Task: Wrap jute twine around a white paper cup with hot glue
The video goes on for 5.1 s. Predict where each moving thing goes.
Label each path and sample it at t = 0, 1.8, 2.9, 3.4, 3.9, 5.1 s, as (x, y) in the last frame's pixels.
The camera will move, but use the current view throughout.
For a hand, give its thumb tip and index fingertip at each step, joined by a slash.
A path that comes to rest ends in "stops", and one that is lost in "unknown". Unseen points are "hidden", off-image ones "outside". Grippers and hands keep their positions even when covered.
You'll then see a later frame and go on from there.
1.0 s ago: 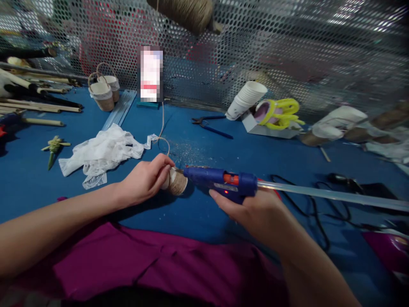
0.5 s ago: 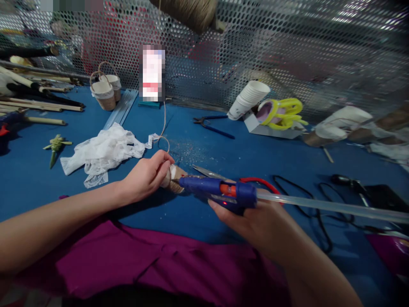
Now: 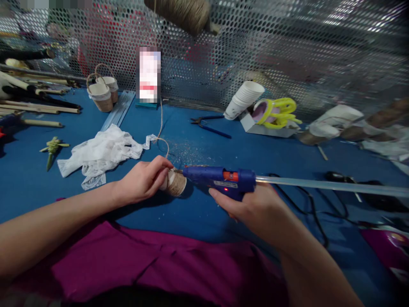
blue hot glue gun: (221, 180) hidden (223, 180) (221, 175) hidden (228, 157)
twine-wrapped white paper cup: (174, 182) (174, 181) (175, 182) (175, 183) (174, 181) (185, 200)
jute twine strand: (160, 136) (160, 137) (160, 136) (160, 137) (160, 137) (168, 147)
left hand: (165, 170)/(172, 169) (165, 168)/(171, 168) (166, 170)/(172, 169) (167, 172)/(173, 172) (166, 168)/(171, 167) (180, 197)/(186, 162)

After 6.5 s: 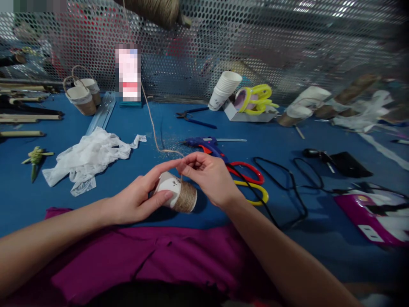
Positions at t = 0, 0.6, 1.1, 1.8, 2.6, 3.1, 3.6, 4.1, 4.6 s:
blue hot glue gun: (207, 145) (207, 145) (207, 145) (207, 145) (226, 133) (215, 153) (204, 173) (201, 178) (204, 175)
twine-wrapped white paper cup: (177, 194) (178, 194) (174, 176) (168, 178) (162, 175) stops
jute twine strand: (157, 145) (156, 146) (153, 137) (153, 133) (148, 129) stops
left hand: (171, 192)/(179, 161) (170, 197)/(180, 165) (166, 188)/(174, 156) (163, 168)/(164, 167) (158, 164)/(157, 164) stops
right hand: (174, 167)/(180, 166) (172, 170)/(178, 169) (183, 170)/(178, 165) (193, 155)/(194, 150) (212, 151)/(214, 150) unknown

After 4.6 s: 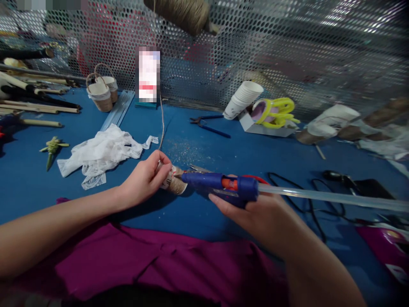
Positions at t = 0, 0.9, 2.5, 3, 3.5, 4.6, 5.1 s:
blue hot glue gun: (222, 187) (222, 188) (223, 181) (223, 178) (225, 183) (225, 186) (224, 178)
right hand: (223, 197)/(206, 198) (236, 197)/(208, 198) (230, 191)/(209, 188) (238, 187)/(213, 188) (232, 189)/(210, 192) (221, 191)/(211, 197) (237, 187)/(212, 188)

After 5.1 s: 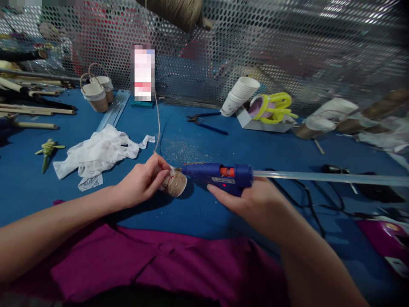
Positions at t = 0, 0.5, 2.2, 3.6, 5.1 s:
blue hot glue gun: (219, 176) (221, 177) (220, 180) hidden (220, 152)
left hand: (167, 172)/(167, 172) (166, 173)/(167, 173) (166, 170)/(166, 171) (166, 174)/(166, 174) (175, 194)/(177, 196)

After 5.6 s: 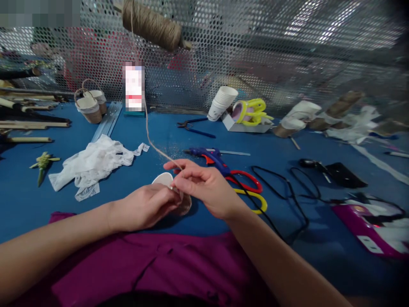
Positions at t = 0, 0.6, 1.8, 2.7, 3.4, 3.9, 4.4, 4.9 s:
twine-wrapped white paper cup: (174, 194) (174, 196) (176, 202) (176, 203) (164, 181) (164, 180) (165, 181) (166, 176)
jute twine strand: (150, 142) (165, 136) (166, 138) (165, 142) (150, 137) (147, 138) (146, 138) (149, 135)
left hand: (173, 203)/(177, 205) (170, 182)/(172, 178) (170, 191)/(174, 184) (168, 194)/(173, 184) (160, 165)/(160, 164) (161, 165)/(163, 165) (163, 168)/(165, 166) (160, 166)/(164, 157)
right hand: (176, 181)/(174, 187) (187, 164)/(187, 169) (185, 167)/(187, 174) (177, 173)/(181, 183) (181, 167)/(178, 166) (168, 188)/(173, 171) (169, 188)/(174, 173) (172, 190)/(177, 167)

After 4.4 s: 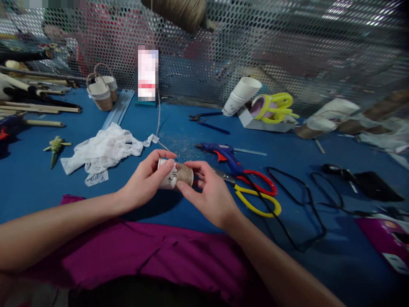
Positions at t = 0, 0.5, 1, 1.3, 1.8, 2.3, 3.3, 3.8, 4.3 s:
blue hot glue gun: (222, 153) (222, 153) (222, 153) (222, 153) (222, 153) (222, 153) (235, 168) (226, 175) (218, 180)
left hand: (174, 161)/(176, 159) (172, 159)/(176, 150) (177, 169)/(183, 161) (178, 165)/(175, 169) (177, 164)/(172, 169) (174, 167)/(169, 167) (171, 163)/(169, 158) stops
right hand: (179, 182)/(184, 167) (182, 185)/(190, 161) (182, 182)/(186, 165) (179, 186)/(184, 167) (178, 187)/(182, 168) (223, 151)/(226, 146) (214, 178)/(219, 186) unknown

